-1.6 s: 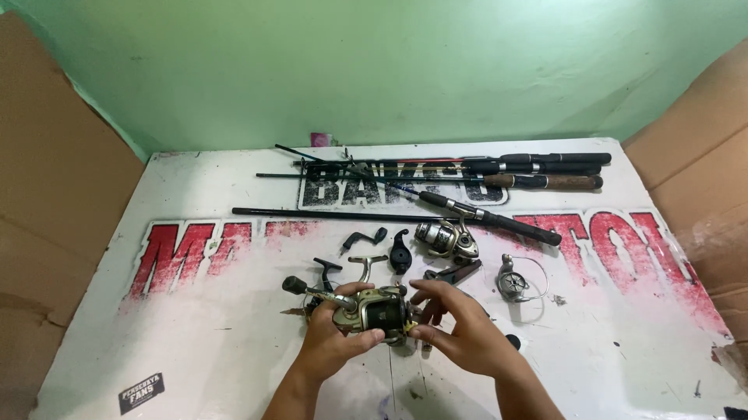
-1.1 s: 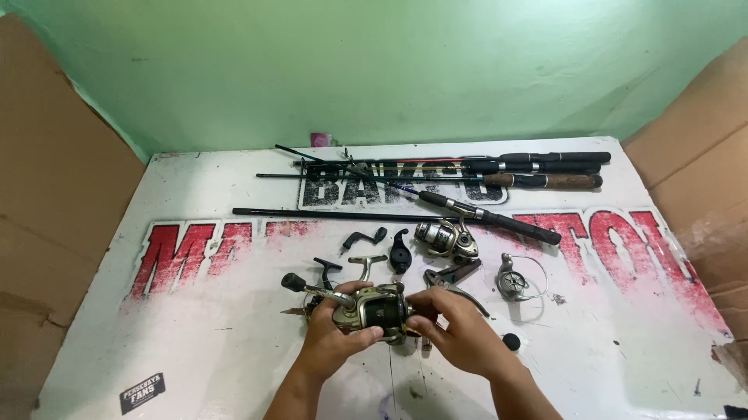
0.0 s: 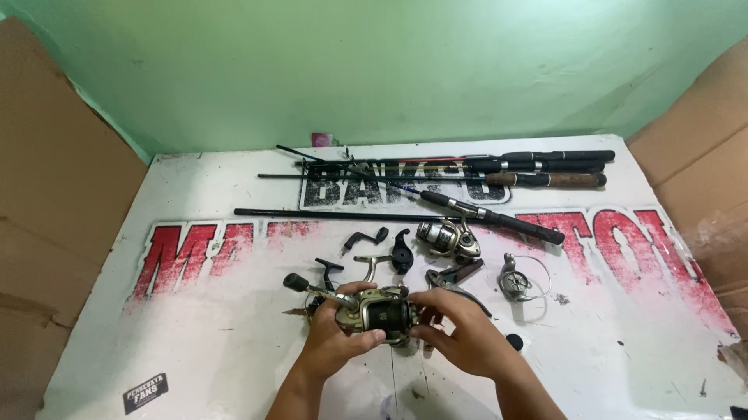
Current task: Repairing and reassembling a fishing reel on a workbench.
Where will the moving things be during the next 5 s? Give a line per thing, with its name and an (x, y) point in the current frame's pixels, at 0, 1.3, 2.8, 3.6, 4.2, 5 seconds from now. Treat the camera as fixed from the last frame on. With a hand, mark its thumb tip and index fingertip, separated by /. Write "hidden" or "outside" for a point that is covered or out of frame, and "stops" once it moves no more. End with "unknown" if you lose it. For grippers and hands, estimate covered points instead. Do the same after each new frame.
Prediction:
silver-gold spinning reel with dark spool: (373, 313) (375, 324) (375, 328) stops
left hand: (382, 332)/(375, 290) (384, 351)/(372, 301) (385, 352)/(374, 300) (384, 354)/(375, 302) (382, 353)/(373, 301) (382, 359)/(374, 304)
right hand: (412, 330)/(411, 301) (413, 344)/(418, 311) (417, 342)/(418, 312) (415, 337)/(422, 335) (414, 328)/(420, 337) (407, 348)/(416, 341)

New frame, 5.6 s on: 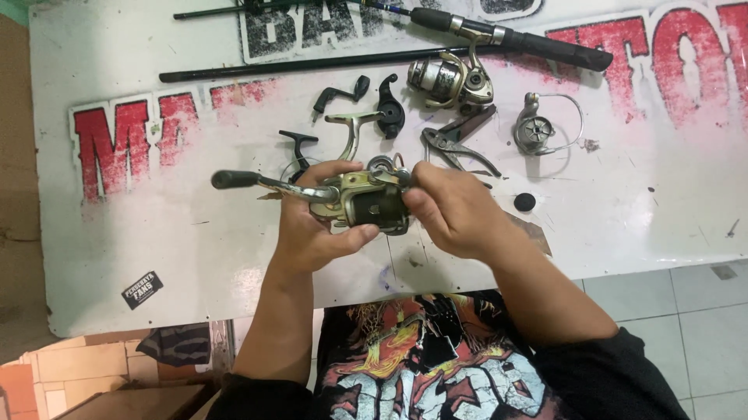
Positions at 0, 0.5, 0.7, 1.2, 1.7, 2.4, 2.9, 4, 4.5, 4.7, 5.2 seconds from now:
silver-gold spinning reel with dark spool: (359, 201) (355, 203) (352, 202) (352, 200) (349, 196) (354, 197) (350, 190) (367, 175) (361, 169) (359, 148) (390, 146)
left hand: (375, 230)/(355, 166) (372, 233)/(352, 169) (366, 231)/(346, 167) (366, 230)/(346, 165) (368, 229)/(346, 163) (372, 226)/(347, 161) (365, 212)/(341, 154) (365, 194)/(348, 153) (347, 184)/(341, 145) (357, 172)/(334, 129) (377, 203)/(372, 178)
right hand: (407, 197)/(412, 199) (412, 192)/(414, 217) (406, 203)/(409, 192) (404, 202)/(412, 192) (400, 208)/(407, 178) (403, 191)/(413, 197) (405, 187)/(405, 180) (394, 191)/(399, 137) (410, 177)/(422, 112) (396, 186)/(417, 124) (405, 155)/(408, 114)

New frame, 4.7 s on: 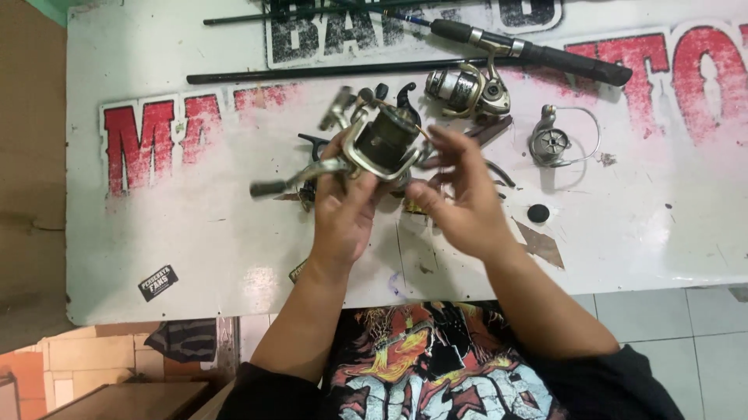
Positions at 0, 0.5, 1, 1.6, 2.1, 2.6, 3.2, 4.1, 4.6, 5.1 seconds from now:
silver-gold spinning reel with dark spool: (374, 152) (403, 151) (371, 175) (338, 163) (329, 162) (348, 171) (344, 164) (371, 203) (385, 199) (385, 193)
left hand: (371, 174)/(351, 133) (389, 205)/(385, 180) (353, 156)/(390, 157) (356, 188)/(326, 138) (341, 177)/(305, 133) (382, 191)/(300, 143) (355, 176)/(313, 124) (387, 228)/(357, 158) (399, 226)/(368, 160) (400, 215)/(374, 151)
right hand: (408, 188)/(430, 130) (418, 159)/(421, 121) (385, 192)/(388, 145) (388, 240)/(386, 198) (386, 209)/(383, 184) (398, 198)/(406, 185) (398, 201)/(398, 214) (421, 204)/(414, 165) (413, 219)/(407, 157) (423, 194)/(425, 144)

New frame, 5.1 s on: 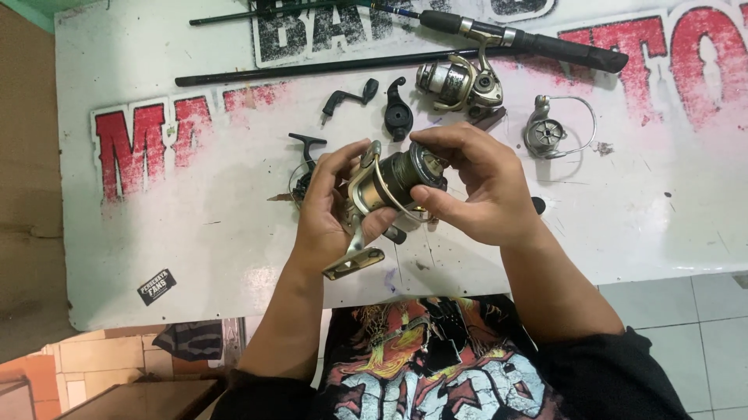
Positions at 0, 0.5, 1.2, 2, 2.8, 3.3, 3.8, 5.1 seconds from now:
silver-gold spinning reel with dark spool: (378, 189) (345, 167) (330, 156) (347, 160) (335, 156) (330, 148) (339, 151) (340, 150)
left hand: (394, 211)/(366, 145) (339, 175)/(344, 144) (318, 158)/(314, 137) (357, 174)/(321, 138) (346, 167)/(312, 132) (329, 163)/(309, 136) (344, 168)/(318, 136) (346, 171)/(320, 138)
right hand: (416, 189)/(418, 137) (432, 158)/(430, 114) (382, 222)/(384, 209) (398, 201)/(408, 189) (381, 232)/(392, 227) (380, 230)/(380, 237) (411, 159)/(408, 176) (412, 175)/(412, 159)

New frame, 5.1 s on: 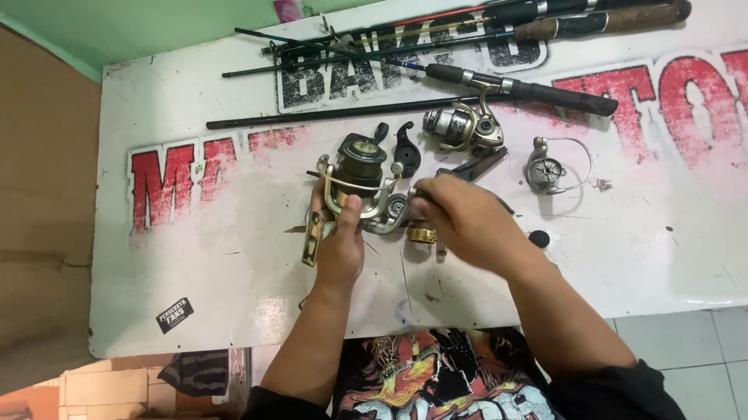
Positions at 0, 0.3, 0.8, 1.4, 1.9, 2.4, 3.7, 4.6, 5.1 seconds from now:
silver-gold spinning reel with dark spool: (354, 183) (343, 185) (354, 182) (358, 164) (374, 167) (386, 163) (380, 164) (369, 160) (374, 160)
left hand: (359, 200)/(337, 173) (342, 194)/(323, 170) (364, 196)/(335, 165) (358, 176)/(378, 172) (377, 179)/(360, 147) (388, 175)/(367, 148) (379, 171)/(368, 142) (366, 169)/(355, 147) (370, 172)/(361, 152)
right hand: (417, 205)/(417, 192) (385, 271)/(388, 266) (424, 225)/(414, 212) (420, 227)/(405, 223) (431, 173)/(437, 178) (441, 186)/(439, 160) (435, 176)/(441, 162) (419, 200)/(432, 197) (429, 181)/(438, 171)

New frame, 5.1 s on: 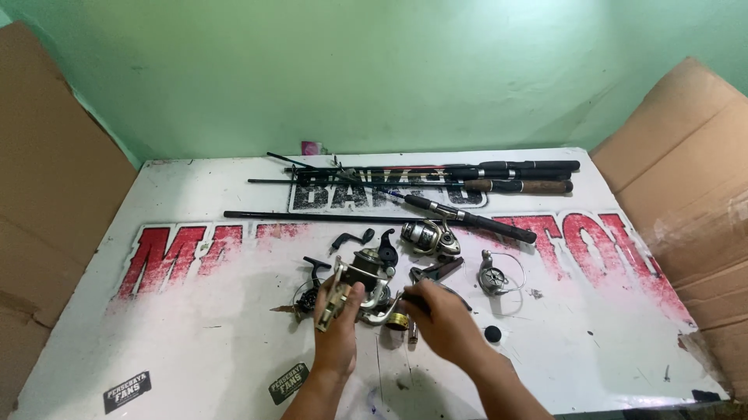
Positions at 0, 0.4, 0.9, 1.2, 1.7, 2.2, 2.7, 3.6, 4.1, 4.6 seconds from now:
silver-gold spinning reel with dark spool: (359, 282) (355, 281) (345, 280) (356, 286) (359, 295) (356, 288) (344, 285) (359, 304) (360, 303) (348, 292)
left hand: (358, 288)/(348, 276) (357, 284)/(328, 277) (349, 281)/(329, 269) (356, 290)/(354, 285) (358, 298)/(339, 285) (357, 292)/(345, 279) (346, 290)/(320, 281) (356, 302)/(346, 286) (360, 304)/(350, 291) (350, 294)/(323, 283)
right hand: (401, 305)/(408, 299) (384, 341)/(389, 327) (367, 370)/(372, 360) (400, 309)/(405, 300) (401, 310)/(409, 303) (380, 353)/(386, 345) (363, 379)/(371, 369) (400, 315)/(408, 304) (389, 341)/(394, 330) (365, 371)/(373, 359)

